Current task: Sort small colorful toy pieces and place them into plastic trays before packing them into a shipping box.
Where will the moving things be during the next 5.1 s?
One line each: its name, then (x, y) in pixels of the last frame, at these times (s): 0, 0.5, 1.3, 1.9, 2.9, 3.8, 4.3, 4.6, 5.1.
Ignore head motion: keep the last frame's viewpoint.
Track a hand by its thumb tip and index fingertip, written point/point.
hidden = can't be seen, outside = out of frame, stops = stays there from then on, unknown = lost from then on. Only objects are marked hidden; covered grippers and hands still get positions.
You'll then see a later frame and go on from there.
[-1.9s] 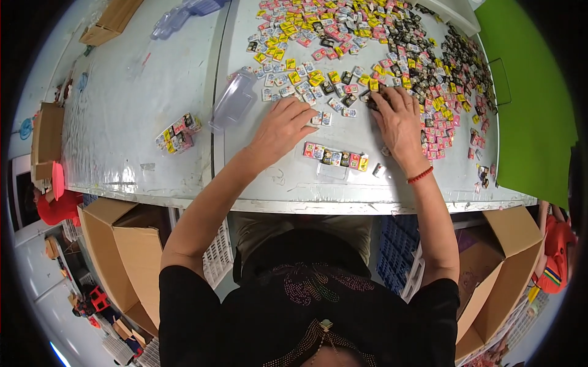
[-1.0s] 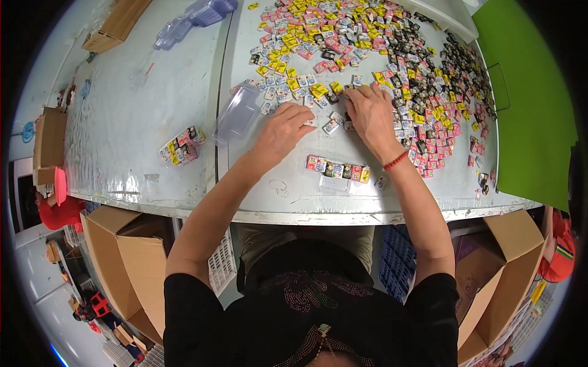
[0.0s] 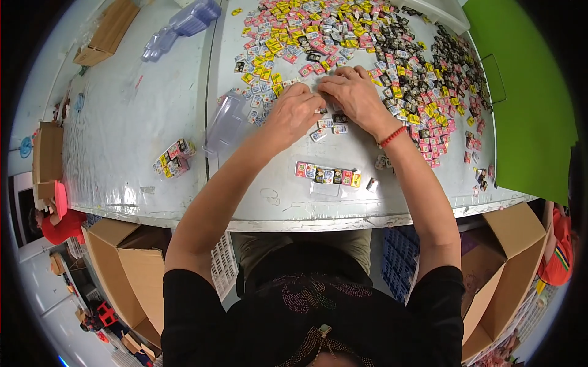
black toy piece: (322, 110) (327, 108) (329, 108) (313, 108) (328, 191) (327, 184) stops
black toy piece: (340, 118) (340, 118) (340, 118) (339, 107) (336, 186) stops
left hand: (318, 115)/(321, 105) (321, 115)/(323, 103) (327, 117)/(330, 103) (313, 114)/(312, 104) (320, 194)/(326, 185) (318, 193)/(321, 188) (310, 196)/(320, 188) (311, 196)/(319, 188) (327, 207)/(331, 165)
right hand: (332, 96)/(323, 85) (347, 94)/(342, 84) (360, 116)/(361, 107) (351, 109)/(342, 101) (337, 195)/(342, 187) (339, 196)/(342, 191) (339, 196)/(336, 184) (340, 200)/(338, 186) (330, 194)/(342, 165)

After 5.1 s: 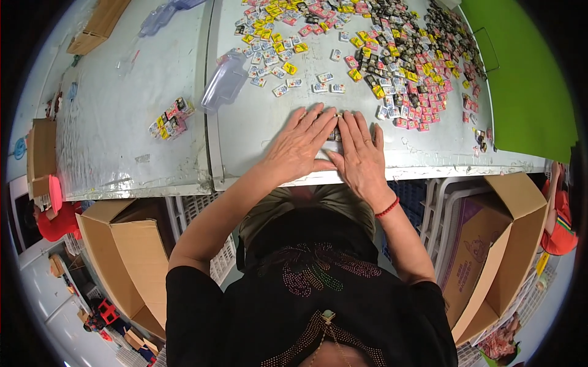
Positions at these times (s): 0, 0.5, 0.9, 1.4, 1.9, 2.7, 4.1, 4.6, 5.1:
clear tray of colorful pieces: (334, 131) (331, 123) (331, 122) (331, 121) (334, 122) (348, 123) (176, 102) (178, 110) (182, 110)
stack of filled trays: (172, 119) (172, 119) (172, 119) (172, 119) (172, 119) (172, 119) (172, 119) (172, 119) (184, 115)
left hand: (330, 164)/(333, 118) (319, 145)/(322, 121) (320, 145)/(321, 122) (320, 148)/(321, 127) (302, 114)/(299, 101) (347, 145)/(347, 106) (163, 96)/(168, 97) (162, 103)/(162, 101) (165, 145)/(189, 140)
right hand: (333, 149)/(344, 118) (334, 142)/(338, 122) (333, 143)/(337, 123) (336, 141)/(339, 121) (372, 123)/(374, 111) (361, 119)/(364, 111) (382, 123)/(384, 116) (359, 89)/(359, 77) (162, 111)/(178, 95)

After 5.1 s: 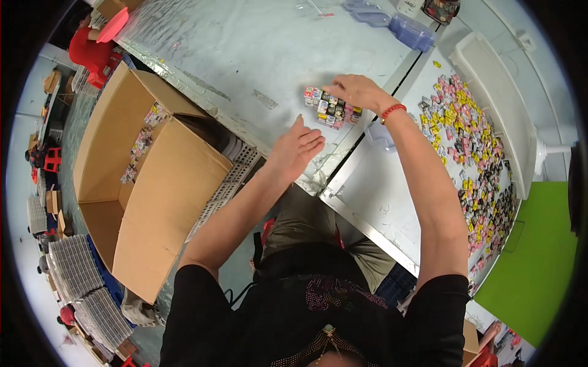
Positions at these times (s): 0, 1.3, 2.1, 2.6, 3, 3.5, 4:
clear tray of colorful pieces: (331, 104) (298, 63) (129, 135) (108, 184) (120, 183) (138, 171) (135, 173)
stack of filled trays: (334, 112) (292, 73) (126, 148) (111, 187) (122, 185) (140, 172) (137, 175)
left hand: (296, 114)/(308, 128) (276, 69)/(285, 80) (117, 144)/(129, 145) (107, 189)/(113, 189) (116, 187)/(120, 189) (133, 173)/(137, 174) (133, 174)/(137, 177)
right hand: (322, 88)/(335, 87) (295, 48)/(305, 59) (120, 127)/(130, 133) (146, 155)/(145, 136) (150, 155)/(147, 140) (153, 155)/(147, 143) (148, 162)/(142, 149)

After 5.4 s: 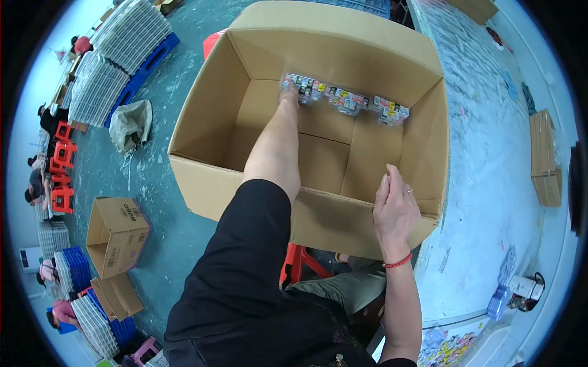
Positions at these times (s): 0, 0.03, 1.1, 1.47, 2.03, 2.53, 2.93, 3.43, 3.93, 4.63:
thick stack of bluish trays: (499, 302) (499, 302) (499, 302) (499, 302) (499, 302) (499, 302) (499, 302) (499, 302) (499, 302) (484, 299)
left hand: (291, 82)/(290, 89) (293, 82)/(294, 90) (340, 116)/(348, 88) (344, 117)/(354, 92) (345, 106)/(343, 81) (281, 85)/(277, 92) (356, 36)/(351, 35) (472, 265)/(485, 259) (485, 304)/(495, 293) (489, 303)/(493, 296)
right hand: (386, 178)/(388, 164) (387, 178)/(390, 165) (380, 178)/(387, 163) (380, 182)/(389, 166) (386, 179)/(389, 165) (386, 175)/(388, 164) (367, 180)/(380, 166) (380, 309)/(392, 304) (405, 343)/(418, 345) (400, 340)/(413, 342)

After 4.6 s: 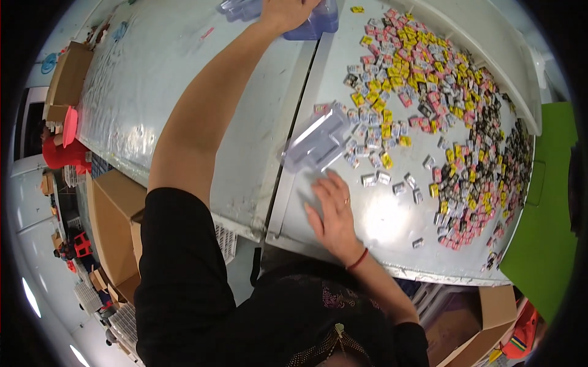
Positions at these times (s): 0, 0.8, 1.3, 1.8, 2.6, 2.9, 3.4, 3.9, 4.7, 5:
thin stack of clear trays: (318, 139) (310, 136) (307, 130) (362, 214) (346, 199) (306, 184) (295, 190) stops
thick stack of bluish trays: (311, 20) (292, 32) stops
single clear plastic tray: hidden hidden hidden hidden (318, 238) (333, 237) (356, 234) (377, 231) stops
yellow toy piece: hidden hidden hidden hidden hidden hidden (377, 135) (377, 135) (390, 144) (377, 153)
black toy piece: hidden hidden hidden hidden hidden hidden hidden hidden (435, 192) (439, 211)
left hand: (313, 10)/(307, 4) (318, 153)/(308, 145) (303, 143)/(297, 139) (344, 223)/(354, 223) (322, 252)/(329, 248) (336, 259)/(349, 254) (380, 244)/(389, 239) (393, 187)/(404, 177) (400, 167)/(404, 155) (386, 176)/(391, 166)
right hand: (309, 207)/(314, 187) (363, 222)/(369, 211) (438, 166)/(463, 161) (452, 171)/(454, 154) (379, 171)/(388, 159) (345, 155)/(350, 144) (403, 212)/(410, 201) (419, 193)/(424, 186) (430, 190)/(436, 181) (432, 204)/(437, 196)

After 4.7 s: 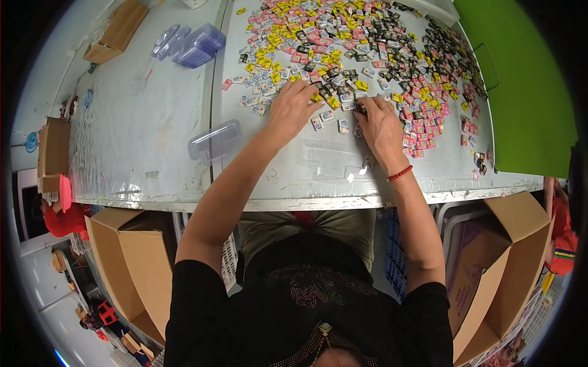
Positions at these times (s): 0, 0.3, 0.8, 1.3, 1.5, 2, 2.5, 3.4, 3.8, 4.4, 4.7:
yellow toy piece: (315, 97) (302, 107) (312, 124) (308, 131) stops
black toy piece: (360, 108) (372, 122) (358, 130) (323, 124) stops
black toy piece: hidden hidden hidden hidden hidden (320, 81) (304, 101) (300, 131) stops
black toy piece: hidden hidden hidden hidden hidden (341, 81) (347, 101) (335, 126) stops
left hand: (318, 104)/(316, 92) (307, 117)/(306, 106) (320, 131)/(319, 116) (316, 138)/(317, 125) (312, 127)/(313, 114) (316, 90)/(318, 81) (305, 108)/(308, 95) (295, 116)/(292, 95) (294, 72)/(293, 60) (302, 66)/(309, 56) (306, 67)/(306, 60)
right hand: (360, 112)/(362, 102) (367, 123)/(368, 112) (354, 132)/(355, 122) (326, 126)/(328, 122) (339, 117)/(339, 110) (345, 86)/(346, 83) (347, 106)/(347, 96) (372, 135)/(374, 123) (389, 132)/(397, 120) (383, 136)/(392, 122) (385, 143)/(391, 126)

